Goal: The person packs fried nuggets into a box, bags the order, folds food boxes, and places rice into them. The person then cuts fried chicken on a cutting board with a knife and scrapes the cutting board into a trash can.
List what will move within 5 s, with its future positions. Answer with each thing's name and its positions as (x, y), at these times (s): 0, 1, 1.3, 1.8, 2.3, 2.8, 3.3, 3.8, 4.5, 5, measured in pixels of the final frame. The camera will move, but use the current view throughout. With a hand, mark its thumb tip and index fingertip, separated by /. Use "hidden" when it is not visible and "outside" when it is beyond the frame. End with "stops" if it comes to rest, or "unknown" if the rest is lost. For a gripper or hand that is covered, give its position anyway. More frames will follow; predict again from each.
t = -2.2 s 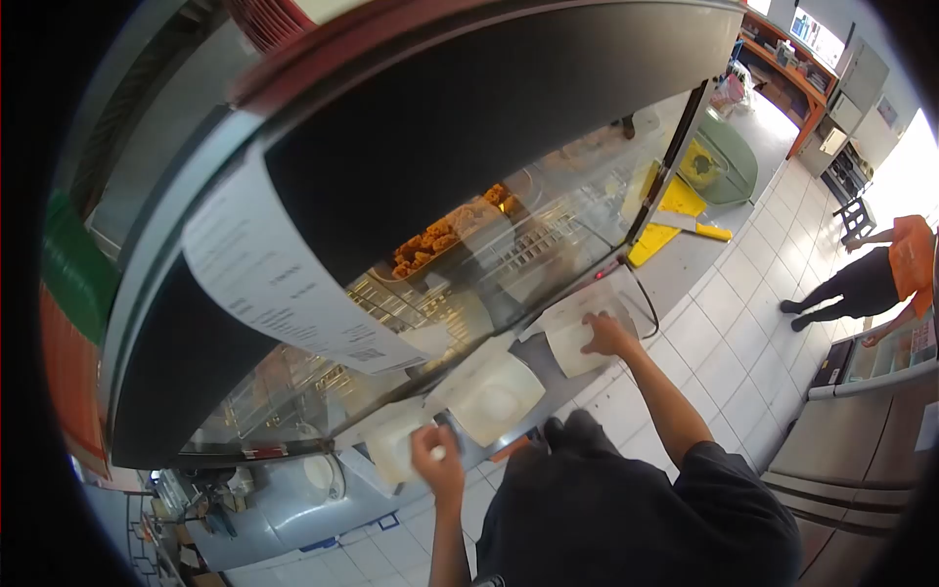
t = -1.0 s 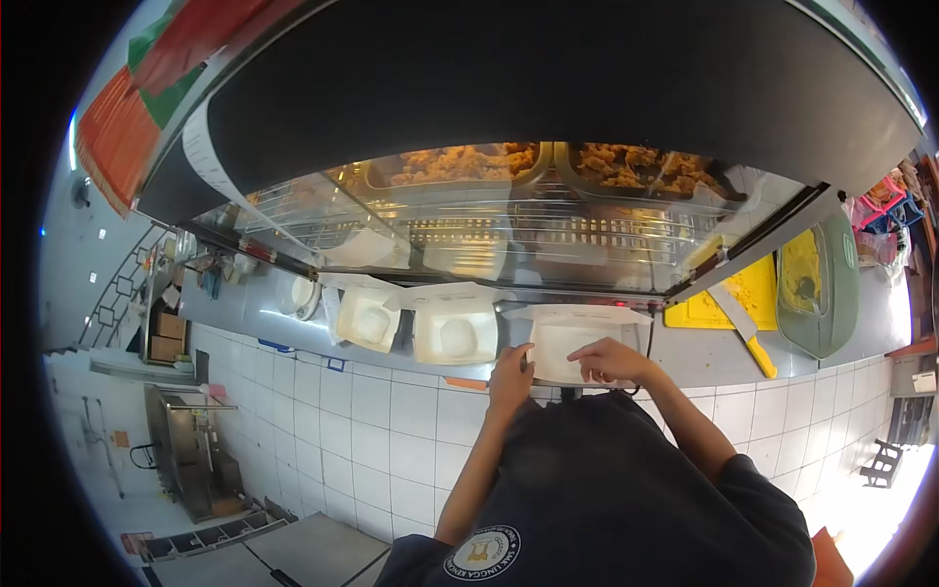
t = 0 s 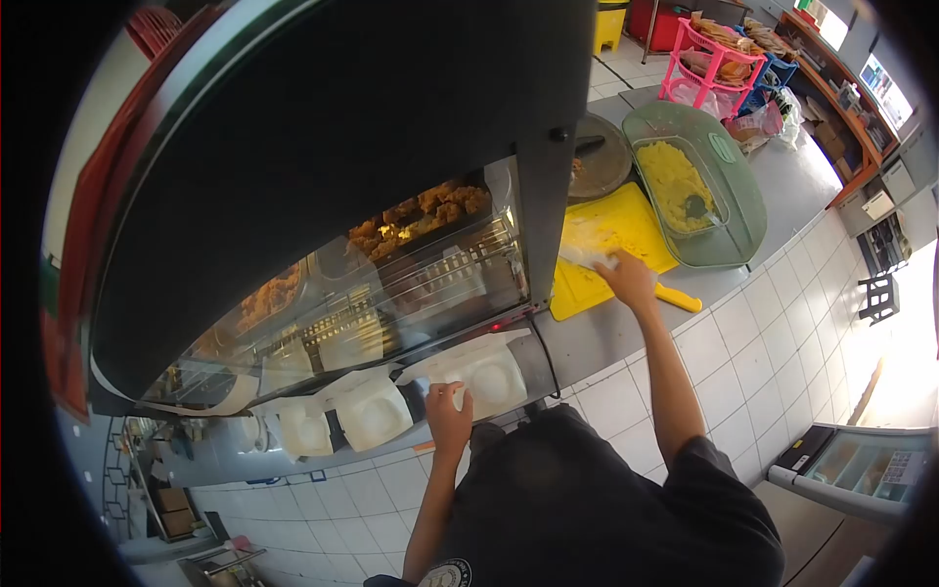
white paper food box with rice: (481, 377) (456, 383) stops
sliding glass door of food warmer: (264, 338) (264, 338) (264, 338) (264, 338) (264, 338) (240, 371) (315, 348) stops
left hand: (469, 393)/(461, 383) (567, 348)/(575, 338) (516, 340)/(539, 329) (460, 337)/(481, 313) (380, 376)/(422, 335) (215, 439)/(210, 428) (188, 410)/(201, 406) (162, 328)/(159, 324) (179, 332)/(174, 319) (172, 327)/(167, 315)
right hand: (600, 271)/(611, 263) (586, 373)/(593, 345) (560, 364)/(564, 358) (503, 393)/(495, 388) (446, 481)/(442, 476) (434, 456)/(432, 443) (424, 447)/(426, 434) (415, 436)/(417, 425) (426, 431)/(427, 417) (424, 427)/(426, 415)

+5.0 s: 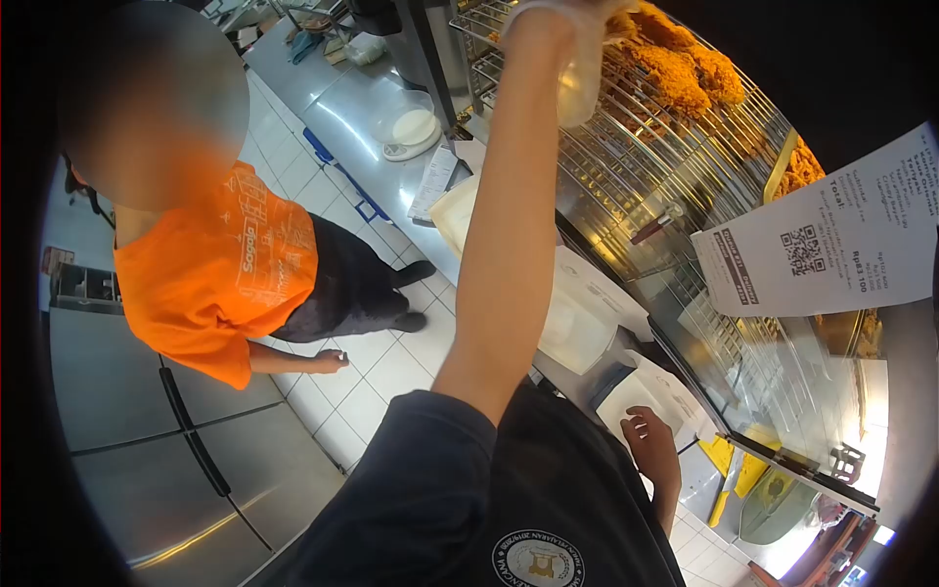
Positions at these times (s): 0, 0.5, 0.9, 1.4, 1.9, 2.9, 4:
left hand: (636, 21)/outside (650, 27)/(640, 3) (658, 29)/(646, 3) (645, 33)/(631, 8) (718, 27)/(697, 0) (562, 27)/(561, 1) (541, 539)/(512, 511)
right hand: (624, 424)/(629, 412) (633, 426)/(637, 415) (637, 427)/(640, 417) (638, 424)/(640, 414) (635, 424)/(637, 416) (644, 459)/(645, 449) (655, 454)/(649, 437)

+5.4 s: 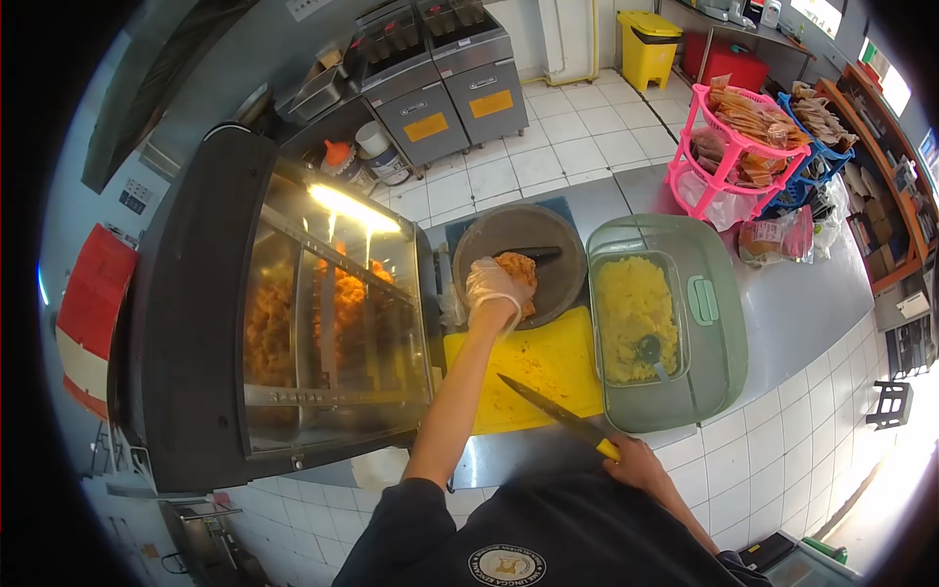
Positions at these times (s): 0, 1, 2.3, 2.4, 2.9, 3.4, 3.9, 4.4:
yellow-handled knife: (569, 421) (562, 420) (546, 435) (546, 434) (577, 422) (582, 415) (580, 416) (589, 414)
fried chicken fillet: (511, 273) (528, 391) (534, 389) (532, 389) (535, 397) (535, 397) (535, 397) (535, 378)
fried chicken piece: (518, 285) (515, 305) stops
left hand: (523, 281)/(491, 273) (544, 360)/(543, 350) (530, 361)/(528, 347) (531, 361)/(532, 350) (576, 353)/(572, 349) (593, 347)/(579, 350) (581, 343)/(571, 344) (518, 394)/(509, 376)
right hand: (606, 461)/(614, 444) (573, 440)/(585, 445) (553, 454)/(570, 462) (553, 453)/(569, 461) (585, 444)/(599, 454) (591, 443)/(599, 458) (590, 443)/(596, 455) (606, 450)/(605, 469)

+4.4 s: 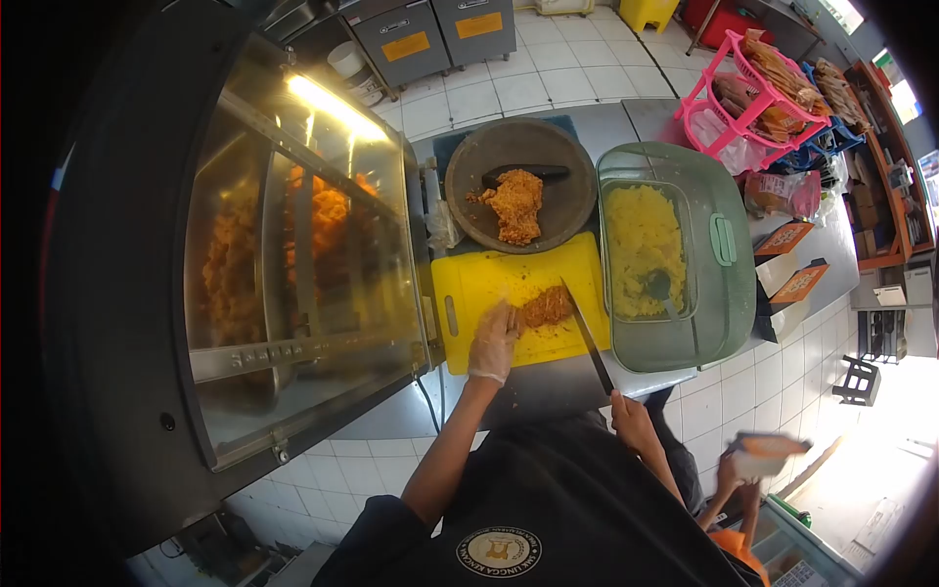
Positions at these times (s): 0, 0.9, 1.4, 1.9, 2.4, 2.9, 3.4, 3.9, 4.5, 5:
yellow-handled knife: (593, 351) (565, 380) (578, 380) (593, 355) (579, 375) (751, 430) (777, 391) (736, 312) (579, 319) (574, 343)
fried chicken fillet: (540, 310) (544, 313) (515, 302) (547, 306) (560, 313) (809, 364) (814, 323) (826, 314) hidden hidden
fried chicken fillet: (516, 197) (516, 197) (516, 197) (516, 197) (516, 197) (516, 197) (516, 197) (523, 192) (532, 293) (535, 318)
left hand: (522, 328)/(510, 307) (551, 323)/(530, 289) (523, 301)/(505, 288) (561, 305)/(525, 292) (562, 318)/(536, 289) (797, 379)/(820, 330) (818, 346)/(821, 311) (559, 211)/(531, 187) (540, 313)/(518, 292) (557, 285)/(555, 274)
right hand: (615, 392)/(611, 412) (580, 378)/(576, 412) (608, 398)/(616, 436) (615, 382)/(616, 407) (595, 370)/(595, 405) (763, 439)/(740, 471) (776, 415)/(765, 422) (747, 367)/(718, 395) (605, 375)/(607, 400) (588, 364)/(599, 380)

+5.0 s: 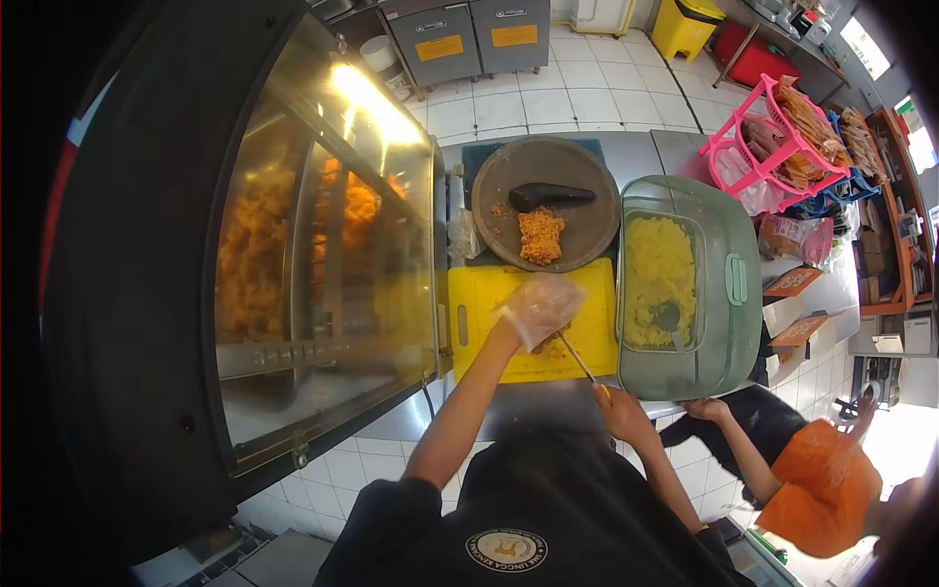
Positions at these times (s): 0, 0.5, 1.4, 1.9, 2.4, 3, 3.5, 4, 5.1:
yellow-handled knife: (582, 365) (580, 363) (561, 376) (594, 361) (604, 356) (598, 359) (607, 348) (591, 387) (568, 367)
fried chicken fillet: (547, 338) (549, 330) (550, 327) (549, 334) (549, 334) (549, 334) (548, 319) (562, 310) (543, 325)
left hand: (575, 308)/(573, 297) (591, 289)/(592, 283) (567, 296)/(562, 285) (602, 293)/(605, 287) (627, 285)/(608, 287) (622, 291)/(608, 288) (538, 344)/(527, 327) (582, 326)/(551, 283) (559, 345)/(540, 293)
right hand: (594, 387)/(602, 404) (595, 386)/(601, 407) (576, 395)/(583, 413) (612, 382)/(616, 405) (626, 386)/(632, 415) (615, 387)/(618, 413) (625, 396)/(627, 413) (612, 405)/(604, 438) (583, 390)/(582, 408)

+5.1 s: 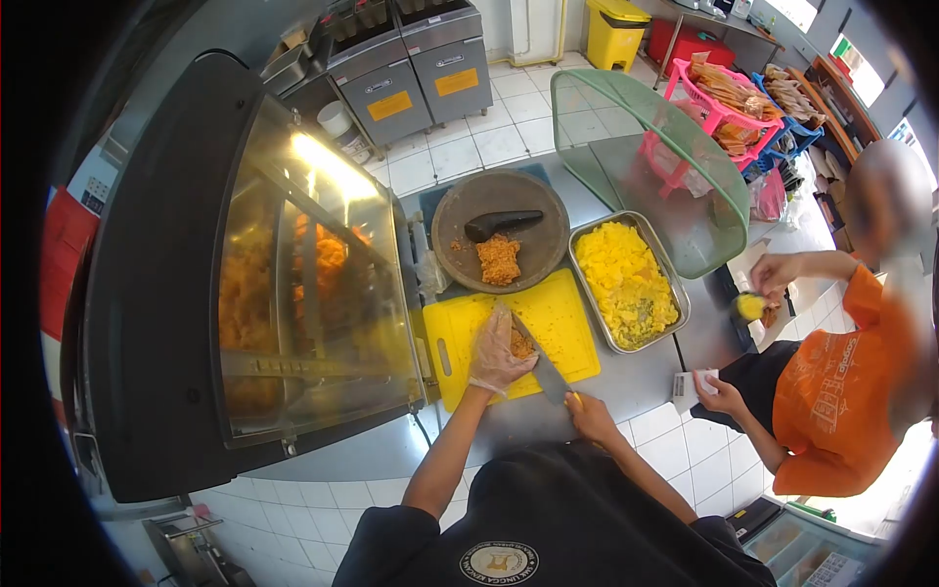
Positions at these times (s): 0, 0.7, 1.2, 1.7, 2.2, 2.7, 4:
yellow-handled knife: (549, 376) (550, 388) (581, 379) (674, 448) (756, 336) (776, 298) (613, 358)
fried chicken fillet: (518, 342) (532, 343) (559, 331) (686, 393) (775, 283) (776, 263) (752, 263)
left hand: (534, 356)/(506, 311) (547, 347)/(525, 306) (576, 345)/(559, 295) (700, 407)/(697, 347) (777, 307)/(770, 271) (789, 272)/(774, 247) (539, 331)/(534, 319)
right hand: (568, 394)/(571, 413) (565, 394)/(565, 417) (595, 390)/(597, 413) (686, 461)/(676, 485) (757, 348)/(745, 361) (775, 303)/(768, 311) (624, 412)/(636, 420)

